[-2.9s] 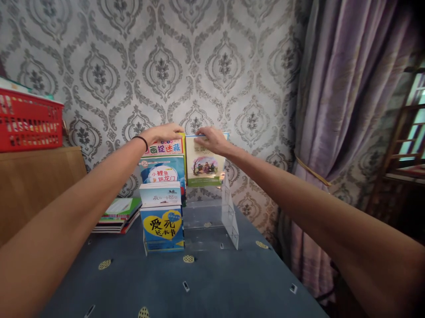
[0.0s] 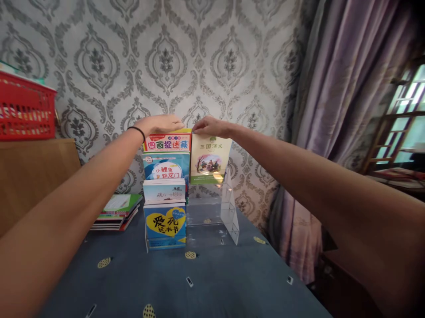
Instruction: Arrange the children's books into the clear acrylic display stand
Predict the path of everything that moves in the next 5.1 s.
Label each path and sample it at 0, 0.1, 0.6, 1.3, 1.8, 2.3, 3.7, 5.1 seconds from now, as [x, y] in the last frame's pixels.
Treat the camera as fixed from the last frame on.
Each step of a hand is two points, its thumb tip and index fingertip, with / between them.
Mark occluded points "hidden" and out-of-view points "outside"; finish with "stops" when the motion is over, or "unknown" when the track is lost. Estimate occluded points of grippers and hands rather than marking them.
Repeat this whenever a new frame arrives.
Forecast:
left hand: [184, 127]/[178, 131] [178, 124]/[175, 130] [154, 125]/[157, 134] [150, 121]/[159, 131] [152, 123]/[154, 135] unknown
right hand: [192, 135]/[192, 137] [193, 135]/[192, 137] [192, 133]/[192, 137] [192, 131]/[192, 132] [195, 135]/[192, 133] [203, 136]/[198, 135] [198, 139]/[191, 134] [227, 169]/[224, 165]

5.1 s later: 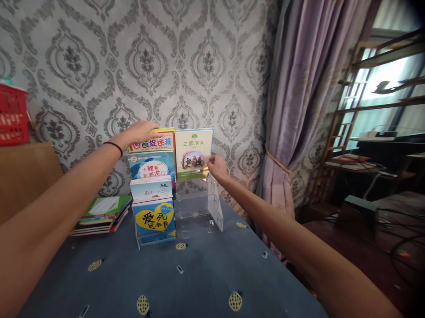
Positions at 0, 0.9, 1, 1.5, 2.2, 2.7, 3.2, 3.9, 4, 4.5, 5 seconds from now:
left hand: [161, 136]/[156, 136] [161, 136]/[156, 136] [160, 136]/[156, 136] [162, 136]/[158, 133] [149, 127]/[151, 122] [128, 149]/[130, 150] [134, 139]/[134, 134] [168, 137]/[161, 140] [166, 137]/[161, 140] [163, 139]/[159, 140] [170, 138]/[163, 139]
right hand: [210, 164]/[207, 161] [212, 167]/[206, 162] [212, 167]/[206, 162] [212, 167]/[205, 162] [206, 173]/[199, 169] [179, 163]/[175, 152] [183, 162]/[176, 155] [189, 177]/[181, 172] [189, 178]/[181, 173] [189, 181]/[181, 175] [189, 184]/[181, 179]

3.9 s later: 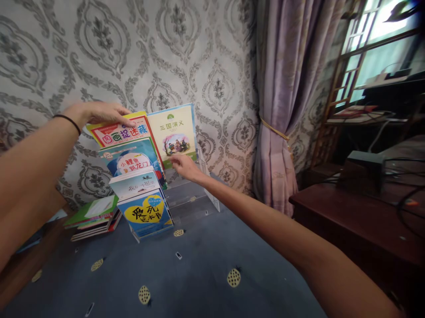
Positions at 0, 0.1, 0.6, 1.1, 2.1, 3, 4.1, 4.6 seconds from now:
green book with white panel: [95, 210] [95, 210] [95, 210] [95, 210] [95, 210] [95, 210] [84, 215] [87, 213]
left hand: [139, 124]/[135, 129] [138, 125]/[135, 130] [135, 128]/[132, 130] [140, 125]/[135, 128] [82, 109]/[90, 110] [95, 192]/[102, 189] [102, 222]/[102, 214] [111, 216]/[109, 211]
right hand: [174, 164]/[166, 160] [175, 165]/[166, 162] [175, 168]/[166, 164] [176, 171]/[167, 168] [186, 184]/[179, 182] [179, 247]/[179, 243] [181, 257]/[185, 254] [189, 252]/[189, 251]

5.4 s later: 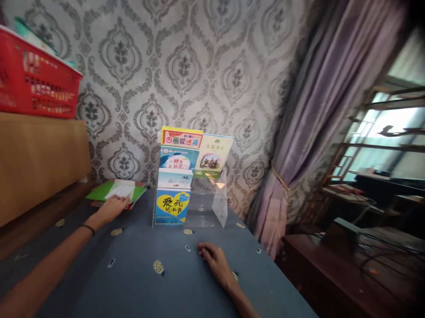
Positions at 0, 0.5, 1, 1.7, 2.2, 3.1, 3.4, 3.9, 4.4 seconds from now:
green book with white panel: [118, 191] [111, 223] [126, 270] [150, 272] [149, 265] [147, 279] stops
left hand: [122, 202]/[129, 199] [127, 245]/[123, 244] [155, 296]/[151, 291] [125, 257]/[133, 247] unknown
right hand: [202, 247]/[197, 247] [199, 249]/[195, 248] [198, 252]/[193, 250] [131, 279]/[131, 259] [130, 276]/[135, 249] [142, 276]/[147, 250] [146, 275]/[151, 249] [149, 269]/[155, 246] [148, 271]/[154, 247]

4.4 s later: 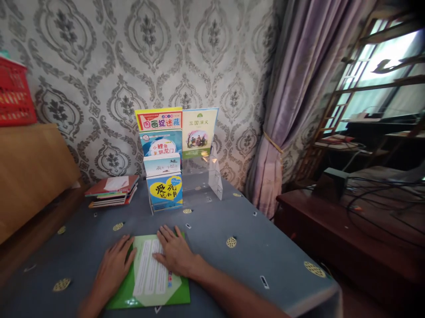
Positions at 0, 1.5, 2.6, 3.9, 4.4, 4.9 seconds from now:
left hand: [132, 248]/[134, 238] [140, 254]/[142, 242] [138, 250]/[142, 241] [179, 108]/[174, 113] [179, 111]/[175, 114] [179, 114]/[174, 116]
right hand: [152, 255]/[156, 232] [150, 276]/[153, 245] [150, 275]/[152, 246] [203, 217]/[196, 210] stops

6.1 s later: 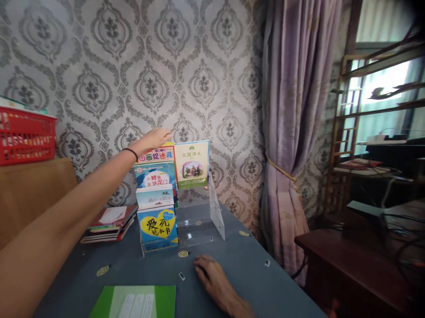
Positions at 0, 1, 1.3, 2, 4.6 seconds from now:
left hand: [171, 136]/[168, 142] [179, 147]/[175, 148] [179, 146]/[174, 148] [176, 153]/[176, 150] [179, 147]/[175, 148]
right hand: [198, 267]/[191, 266] [197, 269]/[193, 273] [197, 270]/[193, 273] [198, 271]/[192, 274] [206, 155]/[207, 155]

